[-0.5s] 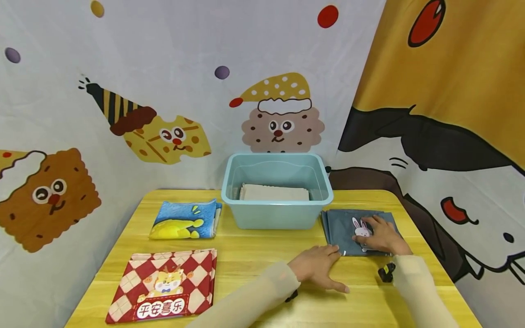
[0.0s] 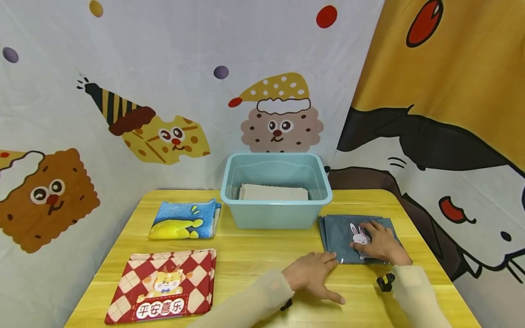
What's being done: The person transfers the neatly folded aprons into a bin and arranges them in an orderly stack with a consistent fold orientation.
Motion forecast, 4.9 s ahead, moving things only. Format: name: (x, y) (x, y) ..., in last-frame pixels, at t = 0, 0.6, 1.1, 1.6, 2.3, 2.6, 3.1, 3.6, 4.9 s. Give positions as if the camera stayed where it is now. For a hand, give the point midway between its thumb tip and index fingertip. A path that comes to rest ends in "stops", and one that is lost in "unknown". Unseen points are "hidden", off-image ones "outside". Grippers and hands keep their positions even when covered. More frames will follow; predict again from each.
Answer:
folded gray-blue apron with rabbit print: (359, 239) (357, 246) (352, 251) (344, 256) (326, 260) (320, 260) (309, 260) (297, 260) (292, 260)
left hand: (344, 282) (341, 292) (334, 298) (325, 304) (302, 306) (294, 305) (281, 302) (268, 302) (264, 267)
right hand: (359, 237) (356, 243) (352, 247) (345, 252) (327, 256) unknown

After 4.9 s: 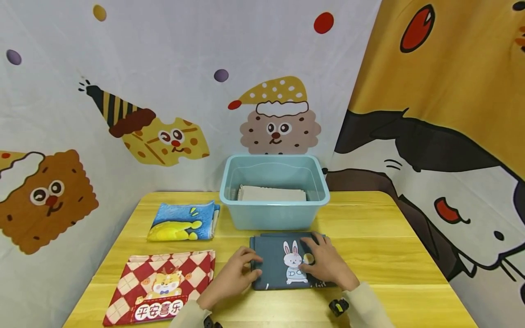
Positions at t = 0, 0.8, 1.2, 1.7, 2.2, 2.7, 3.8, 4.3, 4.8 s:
folded gray-blue apron with rabbit print: (291, 261) (293, 261) (293, 263) (293, 264) (292, 262) (290, 263) (284, 260) (283, 257) (283, 251)
left hand: (263, 267) (256, 253) (256, 258) (258, 262) (257, 259) (253, 256) (244, 246) (242, 242) (240, 235)
right hand: (302, 253) (321, 248) (325, 251) (327, 256) (326, 257) (323, 254) (321, 246) (323, 242) (325, 235)

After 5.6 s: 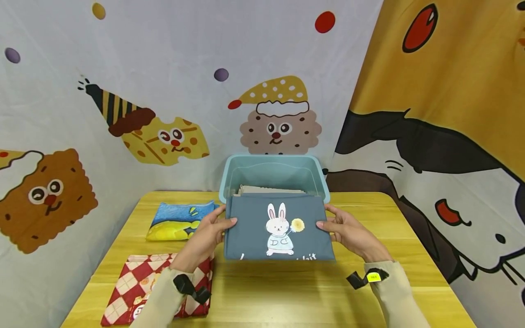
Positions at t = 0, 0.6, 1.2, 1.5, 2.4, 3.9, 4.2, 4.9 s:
folded gray-blue apron with rabbit print: (278, 227) (277, 207) (274, 192) (274, 185) (274, 171) (271, 195) stops
left hand: (236, 210) (233, 193) (235, 179) (236, 173) (237, 158) (234, 169) (229, 178) (207, 202)
right hand: (320, 214) (315, 197) (311, 183) (311, 175) (310, 162) (301, 169) (295, 177) (268, 202)

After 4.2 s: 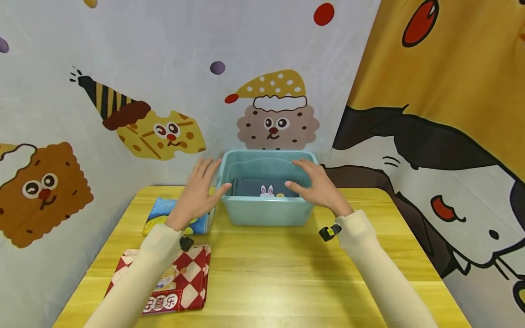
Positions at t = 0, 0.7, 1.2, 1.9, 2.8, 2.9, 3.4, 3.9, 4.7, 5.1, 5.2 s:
folded red checkered apron: (167, 280) (167, 280) (167, 280) (167, 280) (163, 281) (163, 281) (164, 284) (175, 283) (198, 280) (212, 276) (217, 276)
left hand: (225, 174) (203, 198) (181, 219) (158, 249) (158, 274) (158, 274) (161, 274) (172, 272) (195, 269) (209, 265) (213, 265)
right hand: (292, 173) (264, 198) (243, 216) (208, 252) (189, 290) (189, 290) (192, 290) (203, 288) (227, 286) (243, 283) (247, 283)

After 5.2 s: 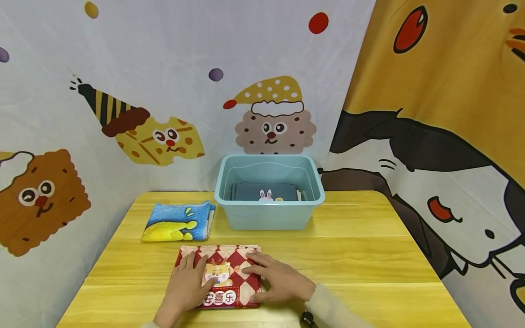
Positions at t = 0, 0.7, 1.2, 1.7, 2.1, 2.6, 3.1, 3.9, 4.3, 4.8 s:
folded red checkered apron: (217, 276) (239, 270) (255, 267) (263, 267) stops
left hand: (213, 270) (234, 263) (248, 261) (258, 261) (254, 262) (243, 250) (230, 252) (225, 258) stops
right hand: (247, 287) (270, 281) (286, 279) (296, 278) (295, 273) (294, 260) (300, 251) (299, 252) (301, 252) (302, 256)

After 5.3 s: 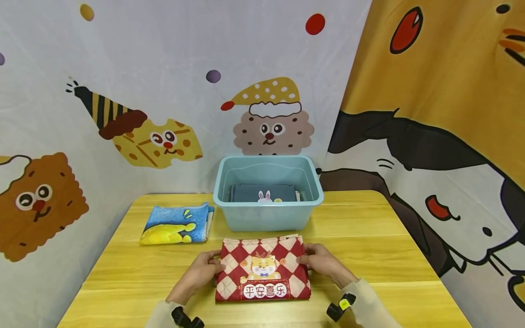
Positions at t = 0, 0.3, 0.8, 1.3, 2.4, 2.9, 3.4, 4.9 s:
folded red checkered apron: (263, 268) (264, 267) (264, 263) (265, 257) (266, 226) (267, 206) (267, 188) (265, 193)
left hand: (224, 261) (225, 260) (223, 254) (223, 245) (220, 214) (222, 194) (225, 177) (223, 156)
right hand: (297, 257) (299, 255) (303, 248) (307, 241) (313, 212) (313, 193) (311, 176) (309, 161)

